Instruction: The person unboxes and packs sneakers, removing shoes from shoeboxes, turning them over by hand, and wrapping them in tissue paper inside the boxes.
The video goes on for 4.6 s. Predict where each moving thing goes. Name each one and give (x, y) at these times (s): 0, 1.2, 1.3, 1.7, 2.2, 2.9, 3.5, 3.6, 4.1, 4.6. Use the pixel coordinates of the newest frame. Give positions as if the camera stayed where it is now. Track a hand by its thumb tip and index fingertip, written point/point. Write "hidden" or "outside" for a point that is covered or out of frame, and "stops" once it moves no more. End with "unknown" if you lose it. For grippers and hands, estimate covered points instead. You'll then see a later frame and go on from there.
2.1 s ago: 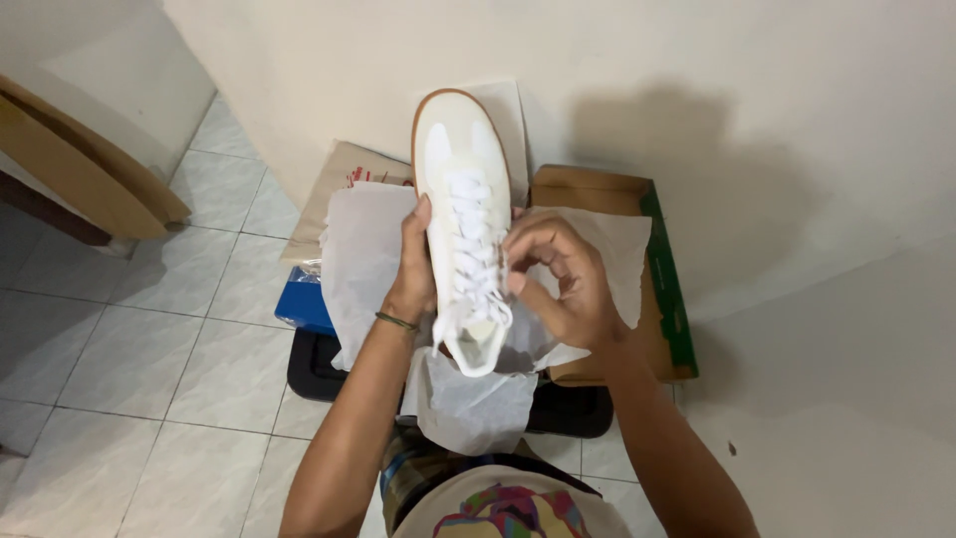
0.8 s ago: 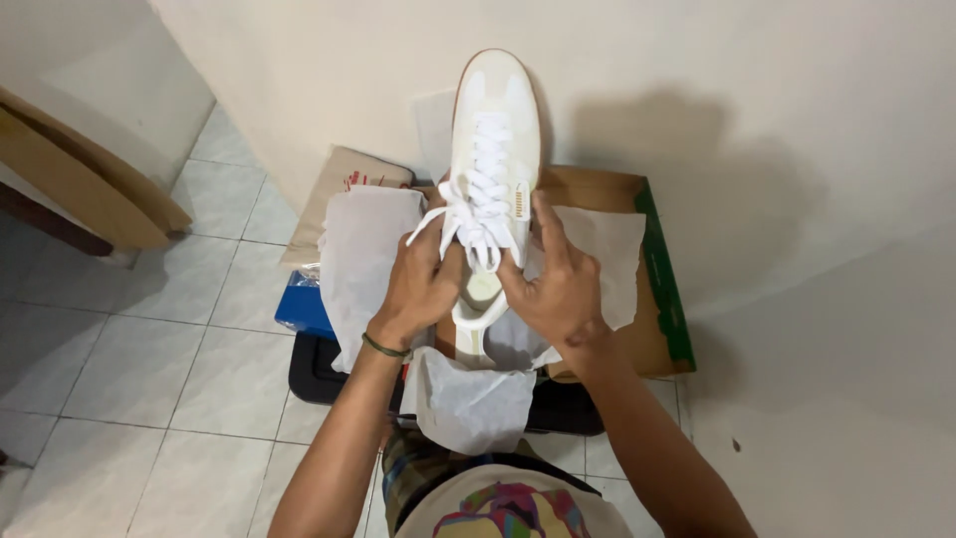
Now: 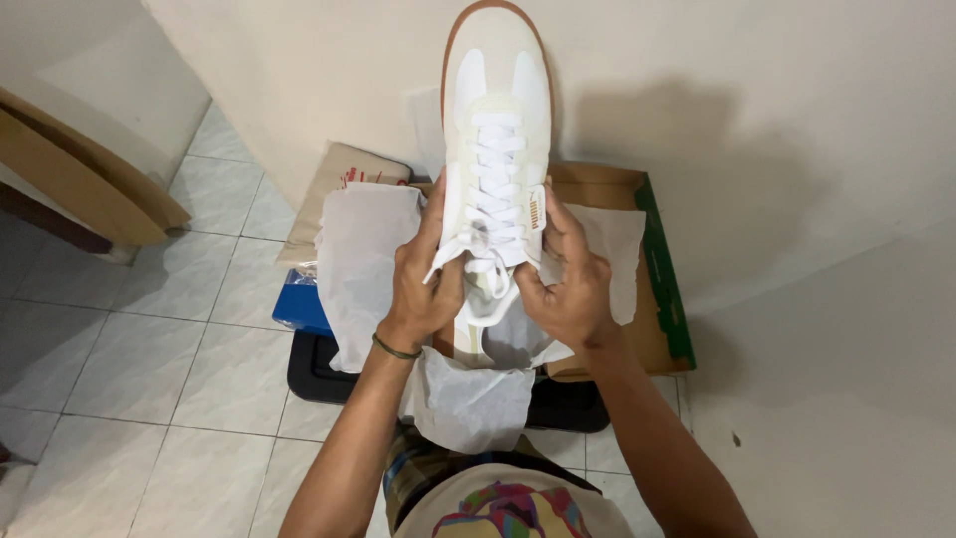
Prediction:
white sneaker with gum sole: (494, 161) (502, 184) (503, 182) (517, 196) (547, 204) (578, 230) (565, 240) stops
white sneaker with gum sole: (465, 335) (465, 335) (465, 335) (465, 335) (465, 335) (463, 280) (472, 261) (470, 251) (464, 223) (471, 225)
left hand: (451, 248)/(439, 169) (466, 253)/(460, 176) (465, 254)/(458, 176) (473, 255)/(469, 185) (501, 284)/(496, 210) (497, 319)/(458, 246) (480, 284)/(435, 230) (469, 286)/(427, 222) (456, 279)/(421, 213) (463, 280)/(431, 215)
right hand: (525, 254)/(551, 188) (533, 256)/(552, 182) (531, 260)/(552, 183) (500, 275)/(588, 179) (535, 275)/(591, 191) (614, 255)/(596, 231) (596, 256)/(580, 238) stops

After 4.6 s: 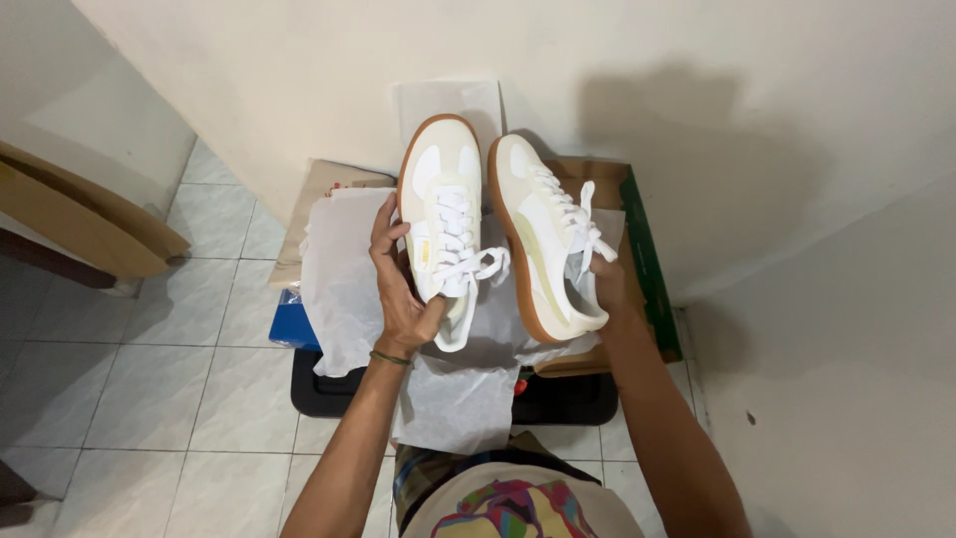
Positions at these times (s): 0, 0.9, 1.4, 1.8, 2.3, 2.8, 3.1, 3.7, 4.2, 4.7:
white sneaker with gum sole: (544, 239) (543, 240) (543, 257) (533, 241) (528, 253) (498, 253) (482, 259) (483, 267) (472, 269) (465, 264)
white sneaker with gum sole: (442, 229) (465, 271) (462, 289) (451, 296) (438, 304) (438, 304) (438, 304) (438, 304) (424, 280) (401, 268)
white tissue paper sheet: (460, 114) (460, 114) (460, 114) (450, 247) (444, 178) (400, 116) (387, 121) (343, 135) stops
left hand: (444, 283)/(405, 222) (488, 308)/(476, 260) (482, 302)/(463, 255) (472, 305)/(449, 278) (430, 163)/(427, 160) (445, 188)/(442, 158) (461, 214)/(455, 179) (457, 268)/(460, 225) (479, 329)/(480, 270) (457, 326)/(457, 266)
right hand: (581, 254)/(566, 232) (564, 267)/(574, 205) (588, 275)/(574, 251) (569, 261)/(551, 240) (531, 296)/(572, 208) (493, 300)/(545, 213) (481, 301)/(525, 215) (466, 302)/(518, 230) (474, 301)/(507, 230) (459, 300)/(500, 231)

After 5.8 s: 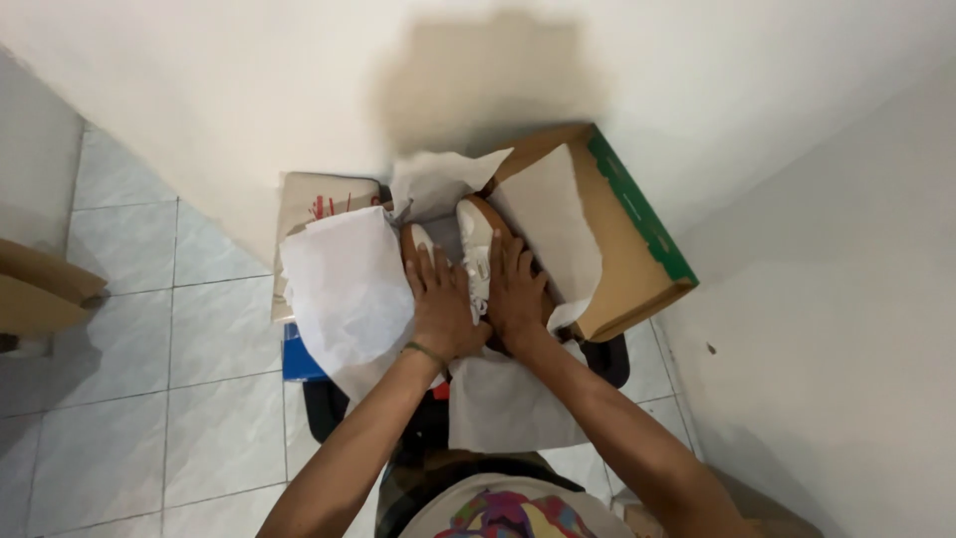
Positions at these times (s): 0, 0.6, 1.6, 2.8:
white sneaker with gum sole: (484, 262) (482, 280) (525, 303) hidden
white sneaker with gum sole: (430, 281) (432, 299) (450, 312) hidden
white tissue paper sheet: (442, 182) (442, 182) (476, 249) (458, 238)
white tissue paper sheet: (515, 403) (515, 403) (515, 403) (481, 312)
left hand: (486, 331)/(453, 265) (477, 333)/(455, 271) (472, 301)/(478, 283) (502, 289)/(466, 265)
right hand: (493, 288)/(503, 235) (482, 330)/(476, 272) (548, 303)/(542, 283) (572, 339)/(557, 322)

